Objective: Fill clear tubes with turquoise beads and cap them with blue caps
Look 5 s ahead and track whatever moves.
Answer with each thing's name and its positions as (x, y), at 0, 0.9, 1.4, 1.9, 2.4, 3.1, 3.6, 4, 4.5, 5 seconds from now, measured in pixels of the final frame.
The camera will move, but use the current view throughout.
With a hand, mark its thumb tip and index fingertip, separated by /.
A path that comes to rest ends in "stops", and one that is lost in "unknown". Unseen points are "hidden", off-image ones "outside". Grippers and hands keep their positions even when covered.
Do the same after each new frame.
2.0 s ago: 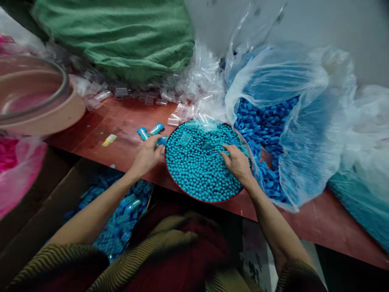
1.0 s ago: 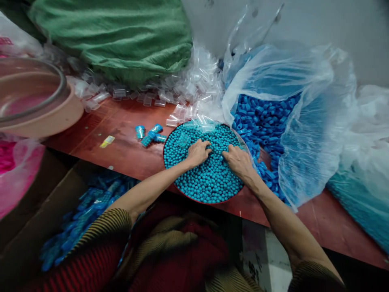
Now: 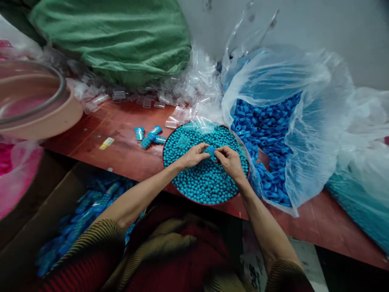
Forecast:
clear bead tube: (208, 152) (210, 155) (209, 158) (157, 145) (150, 153) stops
blue cap: (211, 150) (214, 155) (213, 156) (163, 143) (156, 149) stops
clear bead tube: hidden hidden hidden (204, 146) (201, 146) (211, 157) (211, 158) (206, 157) stops
left hand: (211, 155)/(213, 149) (213, 161)/(214, 146) (212, 161)/(214, 153) (164, 148)/(166, 138) (189, 150)/(193, 144) (211, 159)/(208, 158) (212, 162)/(209, 159) (211, 160)/(211, 155) (212, 159)/(210, 157) (212, 161)/(211, 161)
right hand: (214, 151)/(214, 155) (217, 157)/(216, 144) (200, 169)/(210, 151) (206, 153)/(207, 143) (209, 149)/(209, 146) (213, 159)/(216, 161) (212, 165)/(217, 163) (245, 147)/(245, 143) (262, 150)/(257, 147) (211, 161)/(207, 161)

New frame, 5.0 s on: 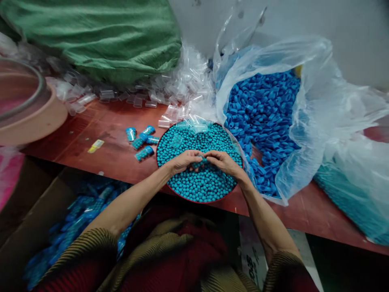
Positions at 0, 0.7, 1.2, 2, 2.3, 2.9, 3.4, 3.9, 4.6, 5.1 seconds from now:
clear bead tube: (201, 157) (200, 157) (201, 156) (200, 158) (198, 159) (199, 158) (198, 160) (200, 160) (198, 160) (143, 153)
blue cap: hidden hidden (231, 144) (205, 157) (201, 157) (204, 158) (203, 158) (206, 159) (202, 159) (150, 151)
left hand: (207, 160)/(206, 160) (206, 157)/(204, 154) (207, 158)/(206, 153) (206, 161)/(207, 151) (205, 161)/(205, 154) (202, 164)/(205, 151) (204, 163)/(204, 151) (204, 163)/(206, 149) (202, 162)/(203, 155) (148, 144)/(147, 132)
right hand: (206, 160)/(202, 159) (247, 145)/(249, 146) (228, 144)/(227, 141) (208, 160)/(204, 154) (206, 164)/(200, 157) (206, 158)/(211, 148) (189, 173)/(200, 149) (199, 167)/(205, 150) (189, 172)/(198, 151) (202, 167)/(201, 157)

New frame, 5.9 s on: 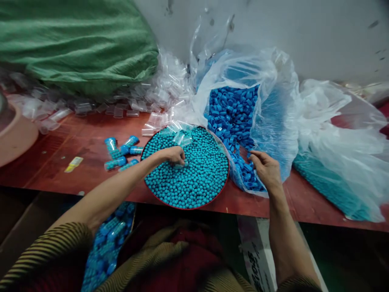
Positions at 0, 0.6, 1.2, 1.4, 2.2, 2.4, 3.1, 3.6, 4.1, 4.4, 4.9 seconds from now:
clear bead tube: (184, 161) (201, 157) (199, 160) (191, 158) (182, 157) (184, 158) (186, 157) (186, 157) (185, 160) stops
blue cap: hidden hidden hidden hidden hidden hidden (202, 136) (196, 148) (188, 158) stops
left hand: (184, 165)/(183, 165) (202, 160)/(202, 155) (198, 163)/(198, 160) (191, 160)/(191, 157) (186, 156)/(184, 154) (185, 157)/(184, 154) (186, 156)/(184, 154) (186, 158)/(186, 153) (185, 163)/(188, 150) (185, 164)/(187, 157) (189, 167)/(190, 151)
right hand: (251, 155)/(248, 152) (205, 159)/(201, 151) (202, 166)/(203, 165) (224, 153)/(226, 155) (224, 133)/(225, 129) (226, 125)/(224, 121) (200, 138)/(201, 136) (196, 152)/(191, 150) (190, 161)/(188, 163) (191, 167)/(187, 165) (188, 166)/(187, 153)

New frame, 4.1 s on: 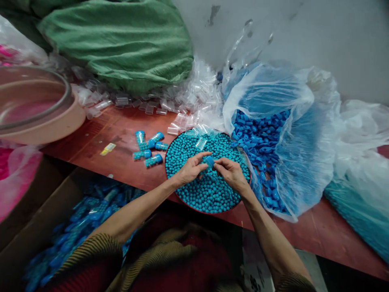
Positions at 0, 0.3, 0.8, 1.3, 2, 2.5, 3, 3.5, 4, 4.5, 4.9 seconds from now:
clear bead tube: (207, 163) (206, 166) (208, 165) (206, 169) (153, 150) (151, 158) stops
blue cap: (210, 161) (210, 165) (211, 162) (209, 167) (157, 150) (155, 152) stops
bunch of empty clear tubes: hidden hidden hidden hidden hidden (203, 136) (203, 136) (204, 135) (208, 148) (210, 157) (220, 163)
left hand: (210, 166)/(212, 154) (209, 167)/(210, 160) (213, 171)/(214, 155) (212, 171)/(212, 166) (157, 147)/(156, 137) (197, 195)/(199, 175) (196, 173)/(204, 162) (199, 134)/(196, 124) (204, 152)/(204, 141) (205, 158)/(208, 147) (207, 162)/(212, 159)
right hand: (214, 165)/(211, 166) (214, 170)/(210, 168) (212, 170)/(211, 156) (198, 181)/(207, 159) (219, 166)/(218, 158) (204, 197)/(201, 179) (206, 178)/(200, 168) (210, 137)/(209, 127) (213, 156)/(215, 148) (215, 168)/(209, 157) (229, 167)/(226, 158)

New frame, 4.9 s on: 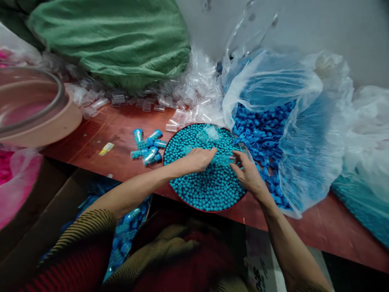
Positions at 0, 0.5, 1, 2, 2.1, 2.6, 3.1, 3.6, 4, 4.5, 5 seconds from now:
bunch of empty clear tubes: (220, 160) (209, 166) (209, 172) (207, 172) (208, 171) (207, 178) (210, 174) (206, 174) (209, 172) (206, 172) (205, 163)
left hand: (207, 159)/(212, 156) (212, 164)/(213, 160) (212, 182)/(213, 164) (208, 182)/(208, 165) (208, 184)/(209, 164) (204, 184)/(212, 171) (207, 185)/(210, 164) (210, 182)/(210, 160) (209, 183)/(210, 163) (209, 181)/(209, 162) (215, 179)/(206, 153)
right hand: (229, 164)/(226, 155) (215, 171)/(212, 166) (213, 176)/(209, 176) (212, 167)/(207, 166) (213, 165)/(207, 164) (205, 141)/(202, 137) (214, 168)/(208, 160) (204, 166)/(203, 149) (228, 159)/(221, 149) (214, 145)/(209, 142) (222, 152)/(218, 151)

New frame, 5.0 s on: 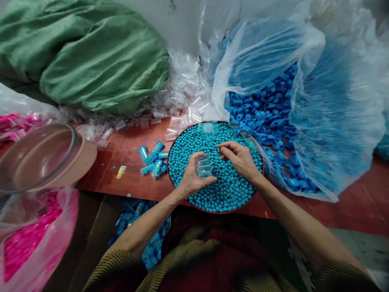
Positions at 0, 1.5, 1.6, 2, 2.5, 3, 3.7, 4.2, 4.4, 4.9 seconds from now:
bunch of empty clear tubes: (204, 166) (205, 168) (206, 168) (209, 163) (221, 169) (229, 179) (220, 177) (214, 176) (212, 167) (216, 168)
left hand: (218, 180)/(205, 155) (200, 165)/(209, 158) (201, 165)/(210, 159) (216, 167)/(211, 155) (228, 178)/(222, 157) (233, 192)/(229, 160) (226, 182)/(225, 168) (216, 186)/(213, 168) (216, 180)/(212, 163) (216, 180)/(214, 158)
right hand: (220, 150)/(216, 150) (208, 171)/(211, 163) (210, 170)/(212, 163) (227, 171)/(224, 169) (235, 183)/(231, 185) (231, 181)/(228, 182) (208, 177)/(205, 164) (209, 136)/(205, 129) (215, 148)/(211, 143) (215, 143)/(214, 140)

